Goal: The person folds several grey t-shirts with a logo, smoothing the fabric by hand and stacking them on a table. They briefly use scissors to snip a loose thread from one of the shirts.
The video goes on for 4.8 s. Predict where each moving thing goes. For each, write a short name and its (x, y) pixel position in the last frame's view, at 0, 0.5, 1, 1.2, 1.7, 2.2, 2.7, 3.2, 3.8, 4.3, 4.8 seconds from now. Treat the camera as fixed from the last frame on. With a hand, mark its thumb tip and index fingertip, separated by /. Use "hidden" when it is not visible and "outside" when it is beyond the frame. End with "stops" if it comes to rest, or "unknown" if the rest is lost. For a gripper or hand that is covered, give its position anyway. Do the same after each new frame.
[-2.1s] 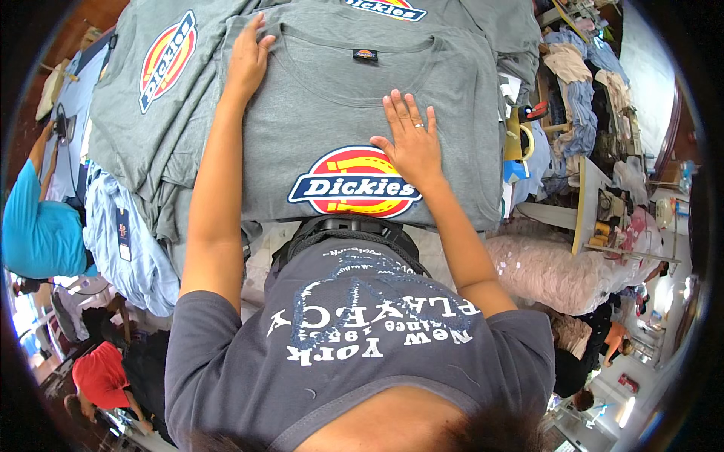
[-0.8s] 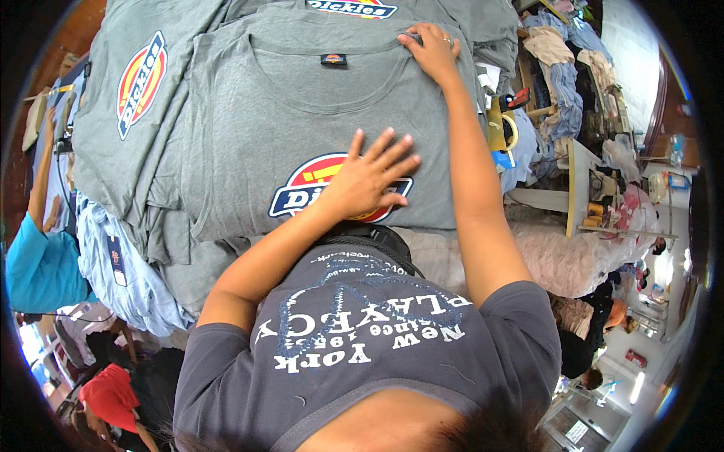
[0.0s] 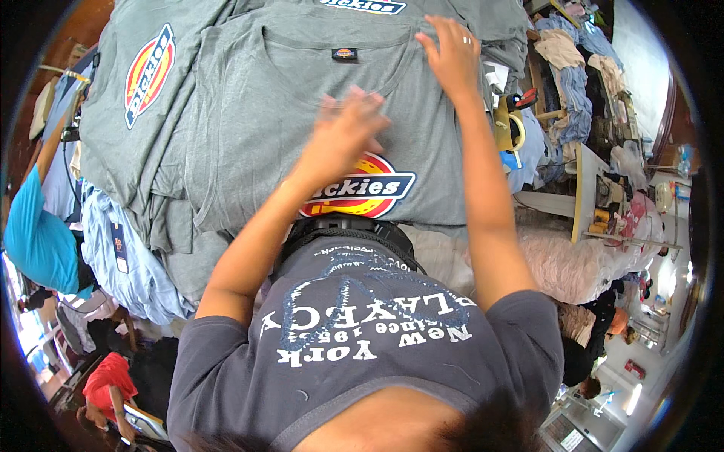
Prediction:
grey sleeveless Dickies logo shirt: (337, 133) (337, 133) (337, 133) (337, 133) (342, 161) stops
left hand: (368, 144)/(383, 120) (251, 36)/(242, 33) (199, 153)/(186, 144) (201, 212)/(191, 205) (201, 241)/(191, 241) (260, 188)/(258, 172) (249, 66)/(243, 50) (254, 57)/(238, 64) (250, 60)/(231, 69) (255, 53)/(236, 54) (278, 108)/(274, 78)
right hand: (418, 38)/(430, 22) (415, 63)/(425, 42) (494, 189)/(490, 188) (487, 213)/(482, 214) (481, 231)/(480, 238) (432, 191)/(435, 170) (433, 92)/(452, 71) (431, 69)/(442, 66) (432, 64)/(445, 64) (434, 65)/(446, 62) (369, 173)/(384, 136)

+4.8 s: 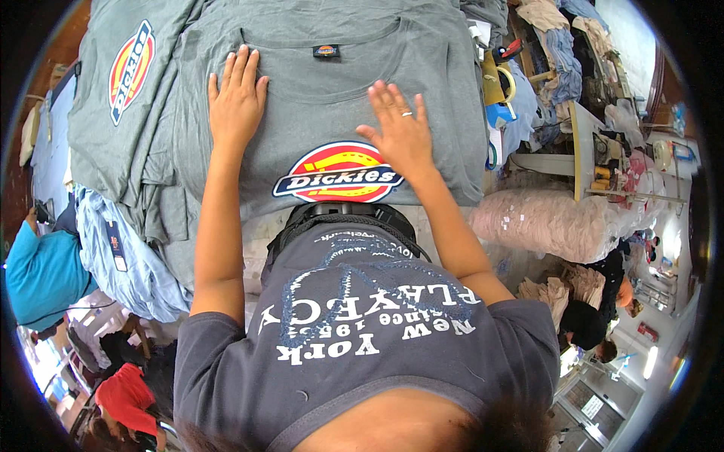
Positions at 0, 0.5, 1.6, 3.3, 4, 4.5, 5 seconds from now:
grey sleeveless Dickies logo shirt: (330, 127) (330, 127) outside (330, 112) (331, 94) (333, 89) (331, 60)
left hand: (263, 78)/(257, 51) (211, 202)/(190, 200) unknown
right hand: (360, 132)/(372, 94) (484, 185)/(496, 179) unknown

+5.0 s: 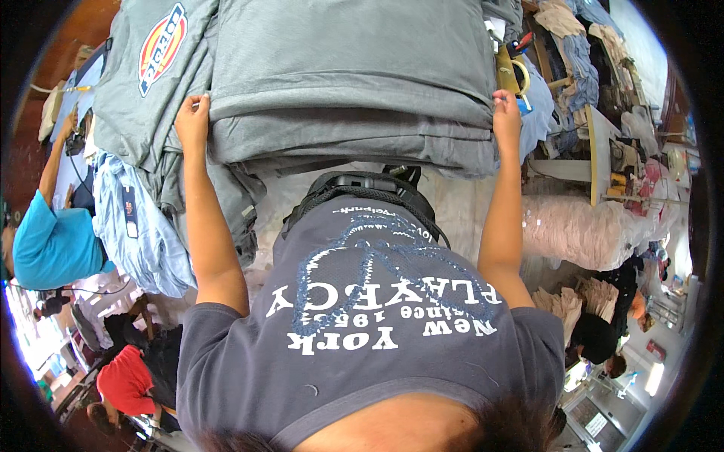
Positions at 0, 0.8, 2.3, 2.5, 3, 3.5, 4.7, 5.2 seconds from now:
grey sleeveless Dickies logo shirt: (353, 47) (356, 62) (399, 22) (390, 132) (403, 209) (394, 119) (367, 60) (393, 67)
left hand: (207, 95)/(203, 100) (397, 114)/(393, 100) (347, 35)/(334, 11) (303, 43)/(281, 9) (341, 82)/(365, 35) (323, 131)/(347, 102) (342, 98)/(344, 86) outside
right hand: (499, 101)/(495, 97) (492, 92)/(488, 94) (432, 53)/(455, 26) (389, 143)/(407, 96) (510, 84)/(572, 87) (527, 62)/(490, 29) (472, 138)/(482, 124) (457, 56)/(475, 37)

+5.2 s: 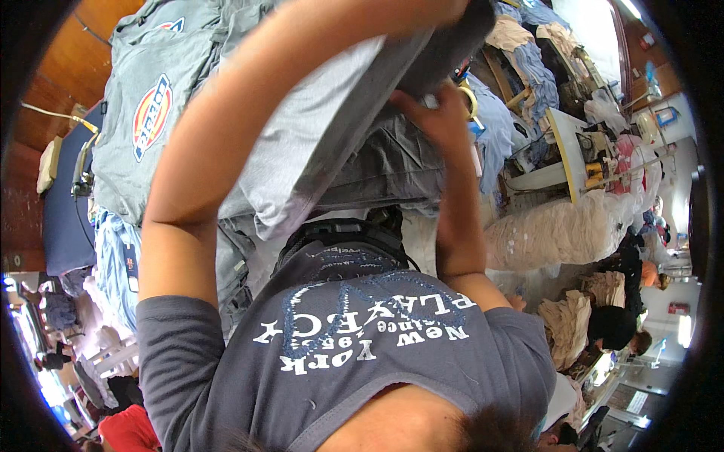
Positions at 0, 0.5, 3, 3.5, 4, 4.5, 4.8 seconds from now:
grey sleeveless Dickies logo shirt: (339, 119) (267, 78) (314, 124) (299, 135) (297, 131) (318, 121) (321, 120)
left hand: outside (83, 60)/(90, 45) (190, 199)/(184, 183) (191, 193)/(186, 182) (180, 183)/(184, 175) (200, 98)/(198, 107) (207, 85)/(207, 96)
right hand: (392, 97)/(407, 76) (432, 110)/(433, 101) (452, 162)/(456, 139) (458, 165)/(461, 140) (471, 148)/(461, 144) (448, 100)/(443, 104) (427, 84)/(428, 88)

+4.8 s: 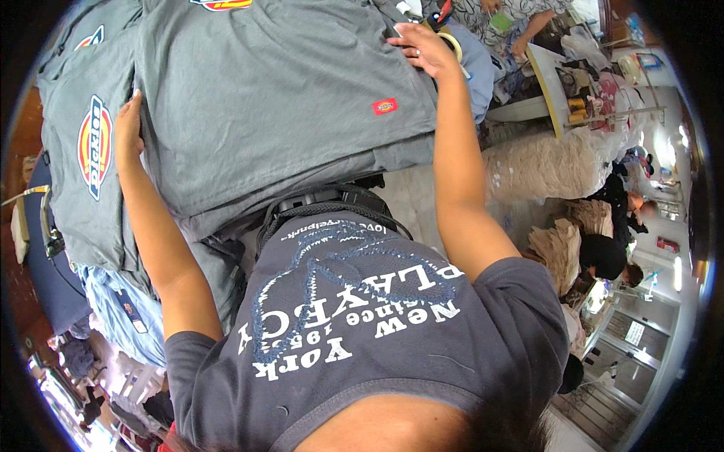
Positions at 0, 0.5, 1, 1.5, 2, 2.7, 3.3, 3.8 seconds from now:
grey sleeveless Dickies logo shirt: (277, 90) (274, 92) (300, 143) (312, 168) (309, 171) (290, 163) (368, 200) (292, 207)
left hand: (138, 91)/(142, 101) (97, 230)/(91, 210) (175, 169)/(163, 166) (171, 222)/(171, 223) (273, 259)/(267, 235) (190, 100)/(173, 95) (199, 192)/(274, 176) (87, 298)/(91, 254)
right hand: (397, 30)/(396, 32) (494, 76)/(486, 69) (398, 90)/(403, 73) (455, 137)/(456, 126) (408, 87)/(409, 76) (373, 12)/(345, 16) (579, 172)/(562, 123) (584, 168)/(568, 149)

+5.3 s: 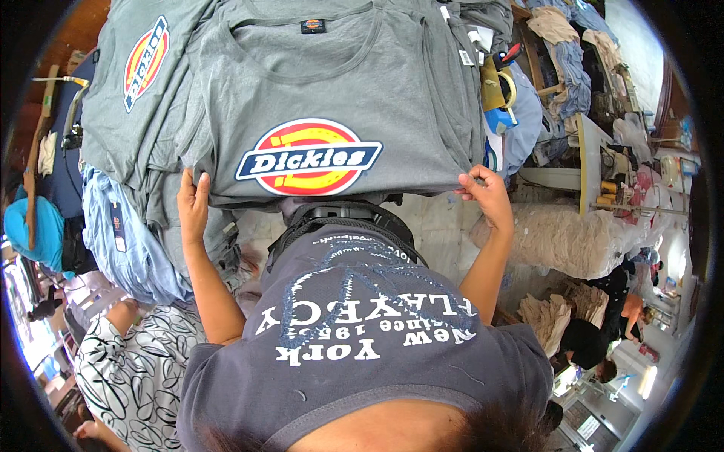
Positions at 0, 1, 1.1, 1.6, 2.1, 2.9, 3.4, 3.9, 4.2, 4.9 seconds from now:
grey sleeveless Dickies logo shirt: (322, 130) (330, 139) (330, 136) (335, 134) (323, 164) (329, 248) (328, 134) (331, 126) stops
left hand: (204, 178)/(203, 172) (210, 144)/(209, 132) (211, 128)/(210, 111) (236, 64)/(251, 64) (206, 168)/(238, 159) (133, 282)/(141, 266) (214, 46)/(225, 45) (212, 38)/(233, 44) (232, 41)/(218, 24) (245, 45)/(241, 27)
right hand: (463, 176)/(468, 184) (432, 106)/(446, 102) (424, 82)/(442, 83) (417, 65)/(433, 60) (444, 153)/(418, 149) (560, 293)/(544, 281) (462, 40)/(445, 42) (450, 28)/(437, 34) (429, 40)/(442, 33) (413, 27)/(421, 21)

